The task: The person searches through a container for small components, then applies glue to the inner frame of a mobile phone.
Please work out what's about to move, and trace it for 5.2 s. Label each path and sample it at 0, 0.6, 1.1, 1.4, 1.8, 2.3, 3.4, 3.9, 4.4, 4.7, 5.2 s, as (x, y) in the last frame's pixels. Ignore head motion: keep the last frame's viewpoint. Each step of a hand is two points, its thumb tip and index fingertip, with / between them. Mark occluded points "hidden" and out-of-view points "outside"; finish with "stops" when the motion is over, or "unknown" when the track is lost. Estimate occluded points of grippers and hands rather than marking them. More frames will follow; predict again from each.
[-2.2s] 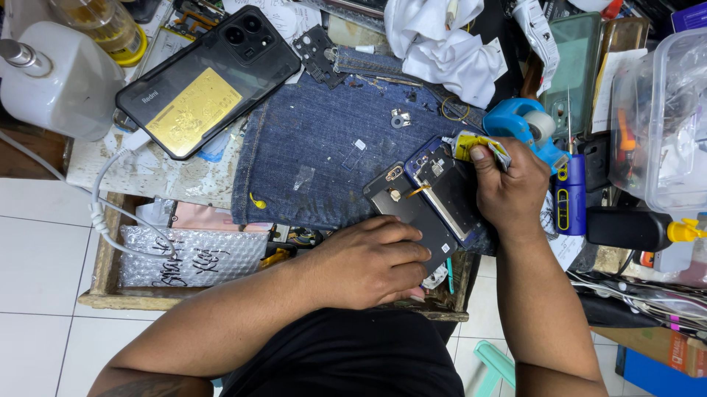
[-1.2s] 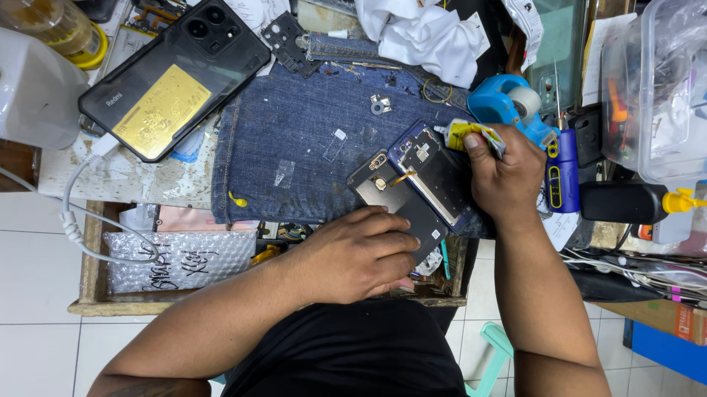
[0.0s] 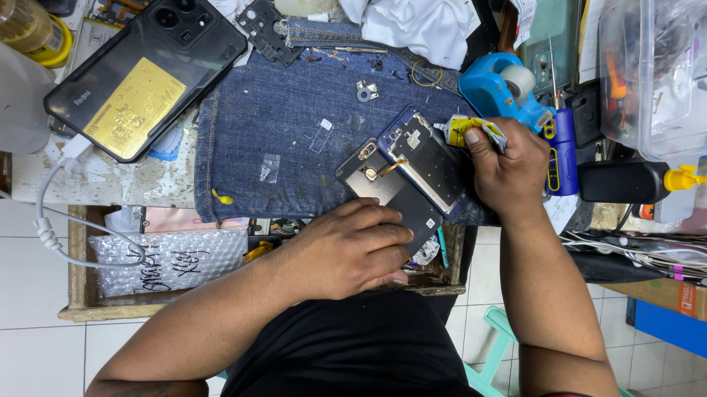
yellow glue tube: (473, 132) (482, 138) (486, 143) (488, 146) (493, 150) (502, 158) (515, 172) (519, 181) (525, 190) (525, 194) (519, 203)
right hand: (470, 127)/(477, 124) (478, 134)/(487, 133) (481, 139)/(490, 138) (483, 143)/(494, 143) (488, 147)/(498, 147) (497, 153)/(507, 152) (510, 168)/(521, 171) (516, 176)/(527, 178) (520, 185)/(532, 186) (521, 190)/(530, 189) (514, 198)/(524, 195)

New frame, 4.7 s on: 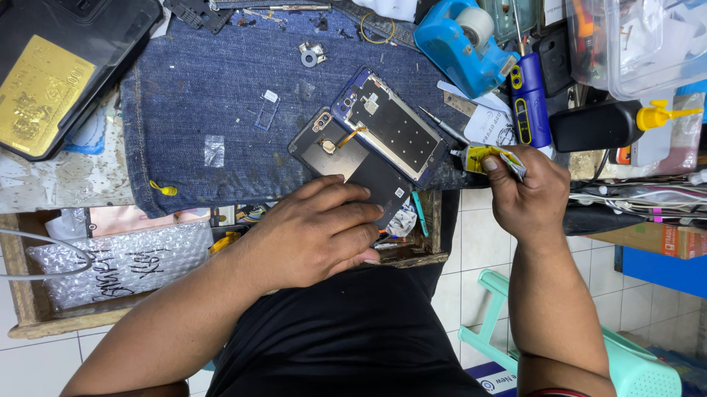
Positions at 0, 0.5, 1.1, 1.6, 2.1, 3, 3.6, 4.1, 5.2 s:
yellow glue tube: (490, 160) (485, 170) (475, 187) (468, 193) (464, 192) (453, 179) (439, 168) (428, 158) (402, 139)
right hand: (486, 156)/(496, 154) (480, 166)/(490, 161) (468, 185)/(479, 179) (461, 189)/(470, 184) (457, 188)/(465, 183) (446, 176)/(455, 169) (433, 165)/(441, 159) (422, 155)/(431, 150) (396, 137)/(405, 132)

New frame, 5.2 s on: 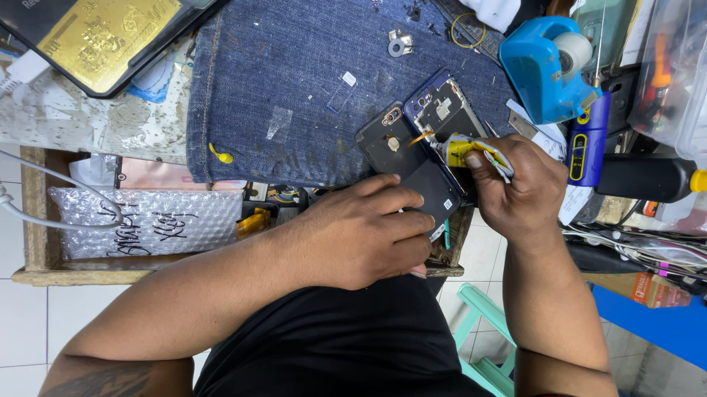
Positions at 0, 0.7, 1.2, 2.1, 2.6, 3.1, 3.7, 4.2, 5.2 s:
yellow glue tube: (475, 153) (476, 151) (484, 109) (471, 108) (467, 112) (463, 108) (461, 98) (462, 90) (456, 105)
right hand: (468, 150)/(481, 147) (476, 150)/(487, 144) (478, 114)/(489, 106) (459, 116)/(468, 104) (454, 118)/(465, 108) (452, 115)/(462, 101) (449, 103)/(461, 92) (449, 94)/(464, 89) (444, 106)/(459, 100)

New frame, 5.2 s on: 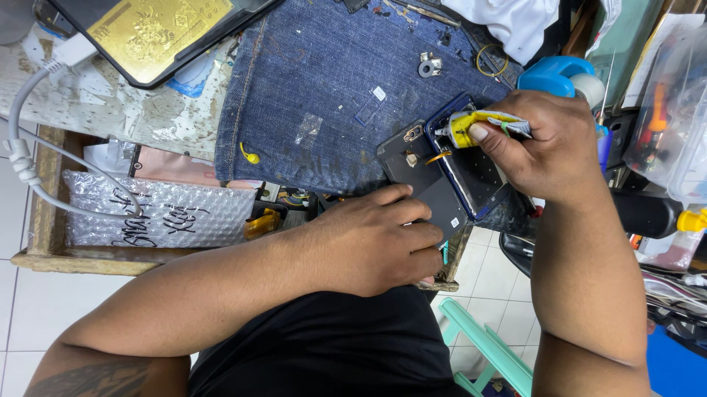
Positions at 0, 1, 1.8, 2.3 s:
yellow glue tube: (484, 126) (491, 116) (563, 268) (585, 318)
left hand: (424, 283)/(424, 262) (426, 288)/(426, 263) (509, 268)/(527, 244) (518, 323)/(527, 297)
right hand: (472, 126)/(487, 122) (483, 113)/(499, 118) (567, 292)/(549, 250) (575, 341)/(573, 296)

